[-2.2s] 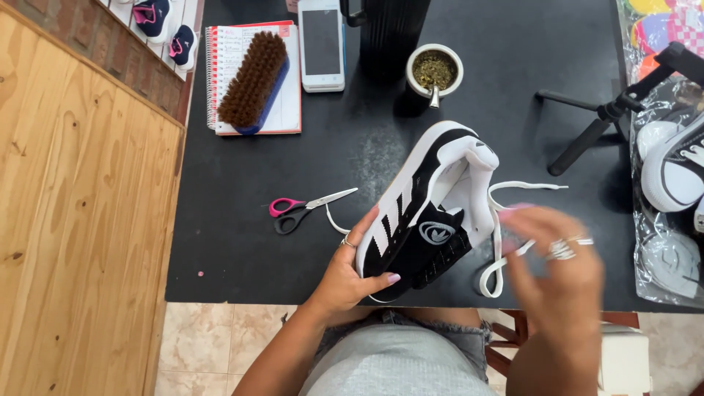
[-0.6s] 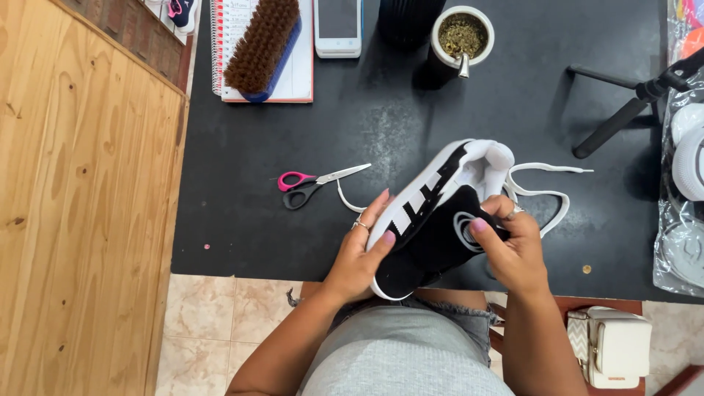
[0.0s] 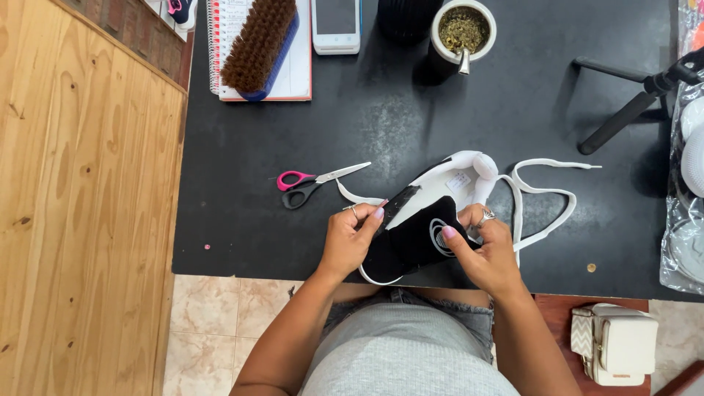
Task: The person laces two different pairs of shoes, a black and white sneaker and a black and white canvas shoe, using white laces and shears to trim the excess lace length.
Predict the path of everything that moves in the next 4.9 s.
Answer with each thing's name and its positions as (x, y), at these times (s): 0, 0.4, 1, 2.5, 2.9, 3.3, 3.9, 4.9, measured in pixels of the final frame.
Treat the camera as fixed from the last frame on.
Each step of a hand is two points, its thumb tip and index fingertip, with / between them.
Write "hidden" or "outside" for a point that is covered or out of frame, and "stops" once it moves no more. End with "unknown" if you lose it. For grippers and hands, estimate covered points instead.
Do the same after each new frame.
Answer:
black sneaker with white stripes: (429, 220) (429, 220) (437, 224) (430, 219) (420, 216) (418, 211) (423, 208) (415, 198)
left hand: (381, 212)/(387, 219) (381, 210)/(387, 218) (375, 243)/(387, 233) (417, 254)/(401, 202) (373, 201)/(387, 193) (373, 194)/(385, 191) (357, 182)/(367, 154) (352, 182)/(364, 174)
right hand: (446, 227)/(456, 237) (446, 230)/(459, 238) (434, 299)/(464, 288) (456, 238)/(455, 222) (453, 252)/(448, 207) (450, 241)/(445, 215) (461, 197)/(459, 189) (489, 182)/(464, 176)

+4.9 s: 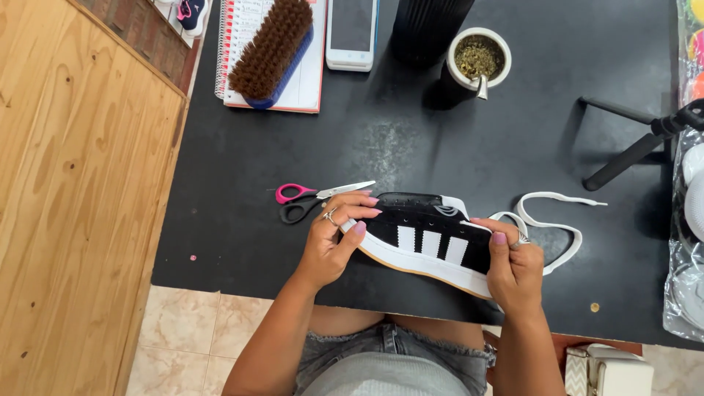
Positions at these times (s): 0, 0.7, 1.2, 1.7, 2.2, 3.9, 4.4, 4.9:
black sneaker with white stripes: (427, 242) (425, 245) (433, 240) (435, 243) (447, 287) hidden hidden hidden
pink and black scissors: (316, 196) (316, 196) (316, 196) (316, 196) (316, 196) (301, 206) (336, 231) (386, 250)
left hand: (366, 222)/(377, 214) (362, 221)/(367, 191) (363, 219)/(369, 192) (378, 238)/(367, 192) (449, 209)/(449, 179) (321, 242)/(321, 231) (361, 268)/(356, 280) (365, 248)/(347, 237)
right hand: (500, 231)/(475, 222) (511, 230)/(488, 226) (528, 251)/(524, 235) (535, 253)/(505, 237) unknown

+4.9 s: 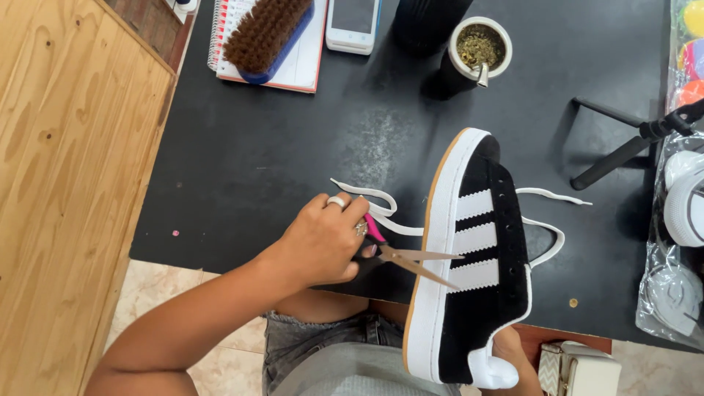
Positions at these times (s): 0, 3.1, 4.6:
pink and black scissors: (385, 252) (374, 246) (372, 236)
left hand: (366, 250)/(348, 237) (340, 239)/(330, 241) (336, 239)/(327, 236)

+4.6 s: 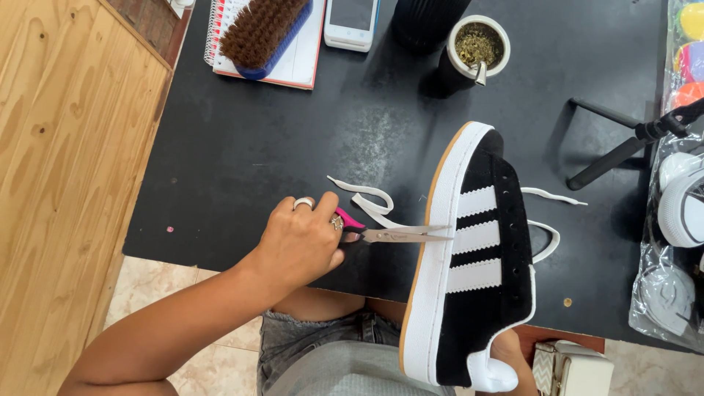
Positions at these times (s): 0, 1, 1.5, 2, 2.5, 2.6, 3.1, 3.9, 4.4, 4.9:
black sneaker with white stripes: hidden hidden (463, 249) (460, 258) (497, 268) (520, 278) outside (496, 215) (512, 222) (512, 222)
loose white shoelace: (385, 220) (385, 220) (385, 220) (385, 220) (385, 220) (385, 220) (385, 220) (331, 207) (330, 197) (605, 315)
pink and black scissors: (368, 235) (369, 240) (287, 169) (263, 160) (270, 171) stops
left hand: (333, 238)/(324, 235) (358, 260)/(333, 251) (278, 196)/(258, 195) (252, 187)/(234, 178) (357, 196)/(363, 164) (380, 198)/(401, 166) (505, 259)/(551, 219) (338, 239)/(346, 213) (326, 227)/(331, 230) (537, 268)/(548, 271)

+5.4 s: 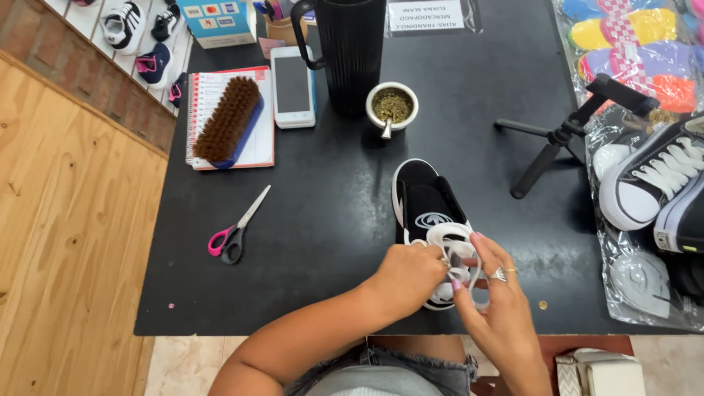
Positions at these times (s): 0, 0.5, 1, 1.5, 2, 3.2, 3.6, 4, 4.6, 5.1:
black sneaker with white stripes: (431, 225) (431, 225) (442, 223) (486, 140) (498, 55) (478, 61) stops
loose white shoelace: (456, 255) (450, 247) (454, 254) (480, 159) (496, 61) (489, 60) stops
black phone tripod: (563, 134) (563, 134) (563, 134) (563, 134) (563, 134) (519, 307) (512, 282) (506, 280) (538, 219) (662, 57)
left hand: (433, 272)/(431, 280) (425, 270)/(442, 253) (418, 278)/(437, 261) (326, 289)/(323, 263) (330, 297)/(322, 274) (465, 342)/(488, 295) (483, 322)/(452, 310) (487, 323)/(465, 311) (470, 293)/(466, 254) (444, 257)/(450, 257)
right hand: (458, 283)/(466, 236) (451, 277)/(453, 282) (450, 312)/(447, 282) (460, 196)/(465, 179) (473, 100)/(490, 67) (516, 315)/(492, 309) (537, 263)/(519, 262) (523, 252)/(504, 254) (531, 218)/(554, 191) (637, 76)/outside

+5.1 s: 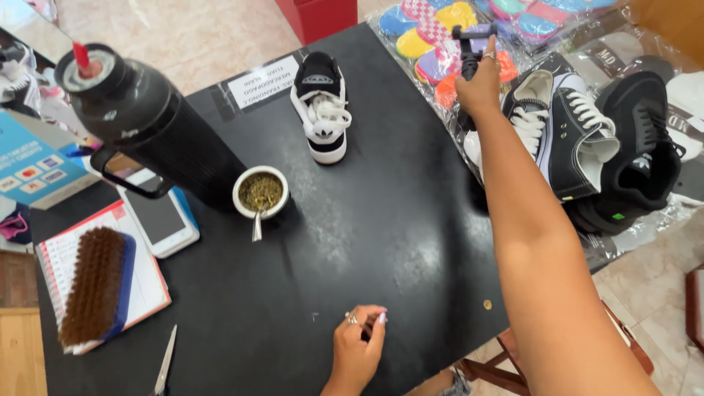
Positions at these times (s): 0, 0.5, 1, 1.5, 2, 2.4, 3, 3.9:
black phone tripod: (471, 61) (479, 87) (479, 87) (479, 87) (479, 87) (479, 87) (479, 87) hidden
black and white canvas shoe: (576, 134) (576, 134) (583, 139) (622, 117) (402, 298) (382, 309) (382, 309) (365, 354)
left hand: (380, 317)/(385, 314) (383, 312)/(388, 311) (393, 321)/(399, 322) (397, 322)/(400, 322) outside/(366, 349) outside/(325, 370) outside/(330, 380) outside/(336, 354)
right hand: (462, 81)/(496, 36) (485, 116)/(491, 88) (565, 199)/(590, 188) (586, 228)/(609, 220) (440, 372)/(431, 362) outside (404, 384)/outside outside

